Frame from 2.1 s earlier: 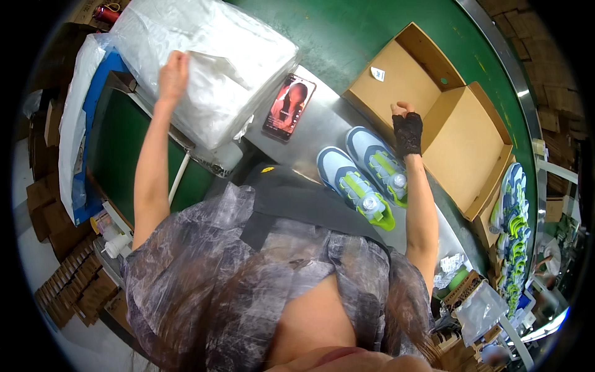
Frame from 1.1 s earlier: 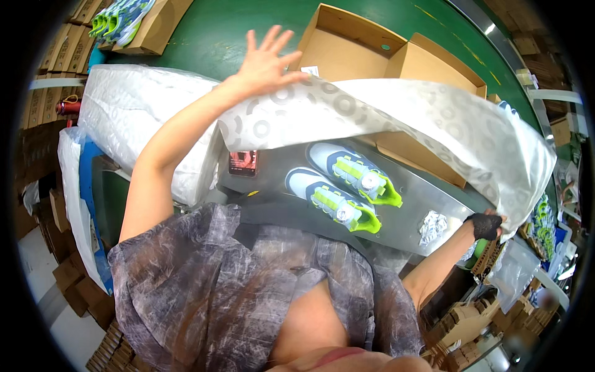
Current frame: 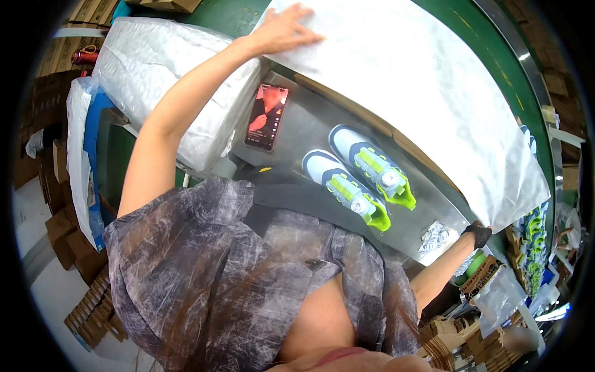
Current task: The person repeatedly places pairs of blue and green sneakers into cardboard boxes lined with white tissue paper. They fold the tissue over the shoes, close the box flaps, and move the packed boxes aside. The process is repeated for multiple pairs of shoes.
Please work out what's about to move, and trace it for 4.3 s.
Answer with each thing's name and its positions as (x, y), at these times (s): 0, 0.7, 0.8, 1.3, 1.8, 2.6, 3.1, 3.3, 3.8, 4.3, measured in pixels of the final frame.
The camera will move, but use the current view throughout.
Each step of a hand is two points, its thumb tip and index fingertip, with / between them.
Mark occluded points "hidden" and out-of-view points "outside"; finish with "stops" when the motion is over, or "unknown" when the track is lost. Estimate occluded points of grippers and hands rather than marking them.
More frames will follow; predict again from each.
cardboard shoe box: (390, 133) (390, 133) (390, 133) (390, 133) (390, 133) (390, 133) (445, 94) (393, 65) (400, 60) (298, 49)
white tissue paper sheet: (409, 98) (424, 100) (426, 96) (430, 93) (417, 84) (442, 76) (418, 75) hidden hidden hidden
blue and green sneaker: (346, 190) (344, 173) (371, 140) hidden hidden hidden hidden hidden hidden hidden
blue and green sneaker: (372, 166) (372, 166) (372, 166) (372, 166) (372, 166) (368, 37) (399, 52) hidden hidden hidden
small white sachet: hidden hidden hidden hidden hidden (428, 143) hidden hidden hidden (424, 198)
left hand: (309, 45)/(310, 35) (331, 34)/(329, 35) (319, 22)/(313, 21) (411, 36)/(403, 37) (368, 88)/(377, 68) (354, 42)/(348, 32) (386, 73)/(389, 81) (326, 28)/(331, 39) (361, 30)/(373, 44) (170, 38)/(200, 26)
right hand: (491, 228)/(486, 225) (365, 213)/(377, 207) (397, 191)/(404, 178) (369, 73)/(372, 70) (475, 187)/(488, 182) (422, 133)/(421, 136) (422, 147)/(441, 142) (395, 137)/(396, 103) (417, 129)/(419, 90) (445, 164)/(442, 158)

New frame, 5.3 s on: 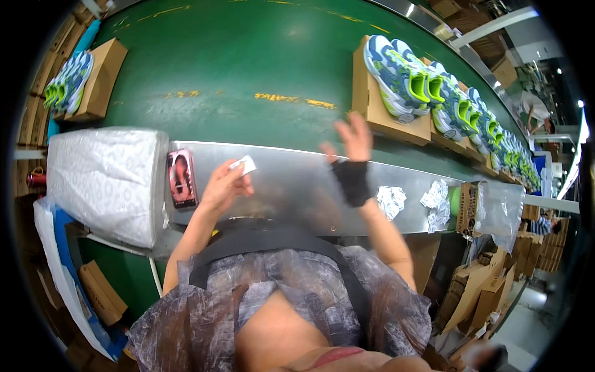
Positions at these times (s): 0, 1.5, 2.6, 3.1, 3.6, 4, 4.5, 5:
cardboard shoe box: (383, 104) (344, 89) (170, 153) (308, 96) (304, 41) stops
white tissue paper sheet: hidden hidden (115, 184) (117, 184) (167, 136) (293, 98) (287, 97) (282, 99)
blue and green sneaker: (392, 79) (392, 79) (392, 79) (392, 79) (392, 79) (392, 79) (392, 79) (256, 199)
small white sachet: (244, 166) (276, 115) (234, 128) (234, 128) (234, 128) hidden hidden hidden
left hand: (242, 165)/(245, 170) (286, 120)/(284, 118) (133, 191)/(121, 187) (119, 186)/(117, 186) (170, 56)/(169, 44) (246, 112)/(242, 86) (178, 107)/(175, 111) (162, 81)/(159, 81)
right hand: (323, 148)/(338, 125) (363, 140)/(385, 118) (196, 293)/(161, 284) (280, 139)/(281, 123) (199, 109)/(210, 83) (449, 107)/(450, 112) (440, 137)/(466, 134) (309, 209)/(305, 199)

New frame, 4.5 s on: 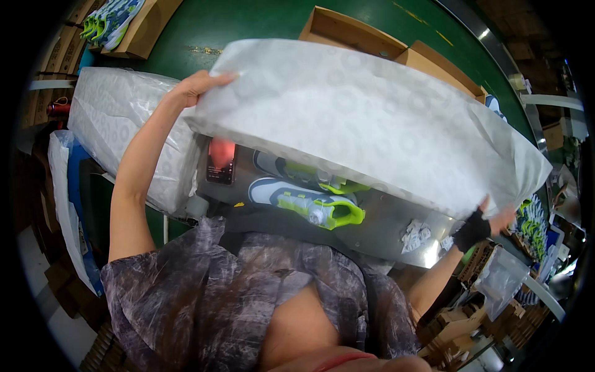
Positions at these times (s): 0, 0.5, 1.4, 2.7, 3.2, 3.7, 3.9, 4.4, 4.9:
cardboard shoe box: (395, 48) (395, 48) (395, 48) (395, 48) (395, 48) (334, 70) (374, 62) (316, 58) (330, 142)
white tissue paper sheet: (372, 121) (356, 106) (321, 83) (347, 128) (347, 128) (347, 128) (347, 128) hidden hidden
blue and green sneaker: (311, 174) (311, 174) (311, 174) (316, 151) (298, 69) (313, 65) (337, 69) hidden hidden
left hand: (233, 75)/(228, 75) (219, 41)/(215, 38) (315, 13)/(318, 27) (305, 178)/(316, 140) (275, 121)/(273, 80) (321, 61)/(307, 68) (318, 62)/(317, 72) (268, 55)/(274, 63) (260, 132)/(270, 88)
right hand: (485, 195)/(508, 204) (345, 224)/(344, 215) (320, 115)/(321, 95) unknown

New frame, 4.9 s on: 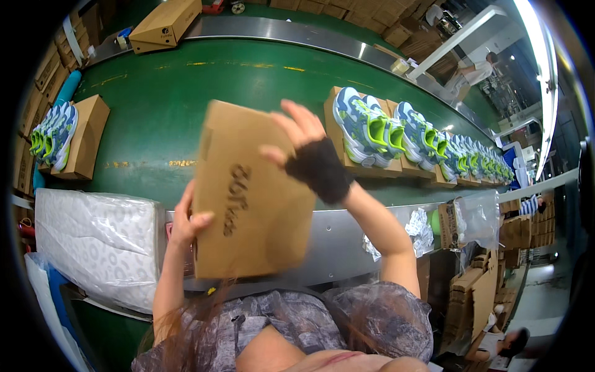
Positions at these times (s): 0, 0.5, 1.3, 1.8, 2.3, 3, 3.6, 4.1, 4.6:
cardboard shoe box: (253, 193) (265, 247) (114, 347) (107, 339) hidden hidden hidden hidden hidden
cardboard shoe box: (349, 139) (349, 139) (349, 139) (349, 139) (313, 135) (285, 160) stops
white tissue paper sheet: hidden hidden hidden hidden hidden hidden (120, 259) (141, 241) (241, 170)
blue and green sneaker: (358, 127) (358, 127) (336, 140) (264, 262) stops
blue and green sneaker: (383, 126) (383, 126) (358, 118) (256, 226) stops
left hand: (207, 214)/(202, 179) (207, 248)/(184, 210) (105, 343)/(115, 337) (268, 217)/(256, 202) (300, 204)/(286, 170) (213, 221)/(207, 214) (118, 250)/(116, 252) (117, 195)/(103, 180) (219, 200)/(214, 158)
right hand: (264, 154)/(274, 118) (252, 162)/(263, 126) (354, 160)/(365, 148) (305, 260)/(298, 247) (331, 174)/(341, 147) (365, 233)/(371, 228) (337, 183)/(339, 169) (166, 247)/(160, 175) (414, 133)/(420, 138)

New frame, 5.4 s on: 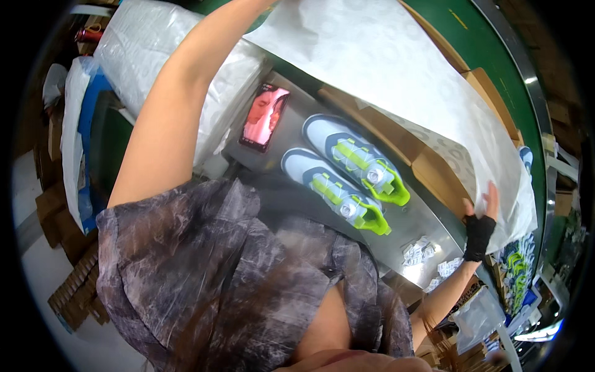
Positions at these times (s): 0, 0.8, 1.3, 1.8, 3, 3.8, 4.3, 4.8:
cardboard shoe box: (414, 149) (414, 149) (414, 149) (414, 149) (414, 149) (405, 54) (400, 64) (373, 54)
white tissue paper sheet: (390, 79) (406, 98) (371, 47) (446, 74) (460, 104) hidden hidden hidden
blue and green sneaker: (335, 191) (335, 190) (413, 77) hidden hidden hidden hidden hidden
blue and green sneaker: (356, 158) (356, 158) (356, 158) (356, 158) (383, 92) hidden hidden hidden
left hand: outside outside outside (387, 90)/(397, 65) (334, 113)/(343, 75) (330, 16)/(337, 25) (360, 29)/(372, 46) outside/(279, 8)
right hand: (475, 201)/(488, 184) (355, 226)/(359, 222) (421, 106)/(417, 113) (415, 117)/(434, 95) (410, 202)/(415, 190) (416, 143)/(426, 118) (423, 149)/(422, 110) (457, 175)/(472, 169)

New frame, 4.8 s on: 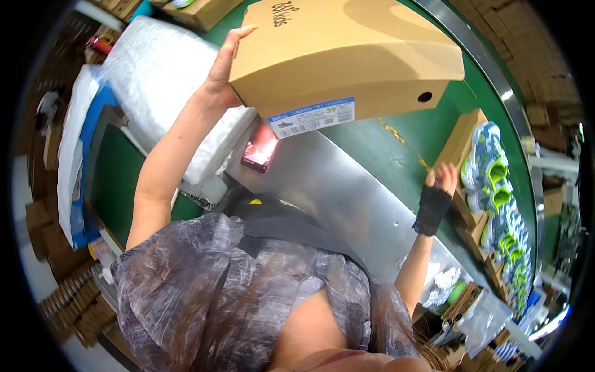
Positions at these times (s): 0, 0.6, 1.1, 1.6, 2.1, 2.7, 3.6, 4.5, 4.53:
cardboard shoe box: (344, 65) (121, 152) (115, 196) (115, 196) hidden hidden hidden hidden hidden
cardboard shoe box: (458, 158) (458, 158) (458, 158) (458, 158) (455, 142) (409, 136) stops
white tissue paper sheet: hidden hidden hidden hidden hidden hidden (193, 103) (170, 109) (170, 110)
blue and green sneaker: (483, 163) (483, 163) (469, 156) (327, 207) stops
blue and green sneaker: hidden (492, 165) (493, 161) (346, 176) stops
small white sachet: hidden hidden hidden hidden hidden (413, 247) (347, 128) stops
left hand: (248, 25)/(281, 38) (110, 184)/(124, 176) (221, 125)/(225, 118) (374, 173)/(356, 172) (381, 167)/(378, 138) (360, 150)/(360, 141) (190, 100)/(185, 95) (105, 73)/(111, 65) (109, 68)/(115, 58)
right hand: (431, 172)/(443, 165) (451, 188)/(469, 183) (461, 185)/(472, 184) (362, 235)/(369, 220) (430, 173)/(455, 157) (410, 245)/(421, 248) (401, 154)/(411, 138) (403, 159)/(408, 145) (394, 157)/(404, 137)

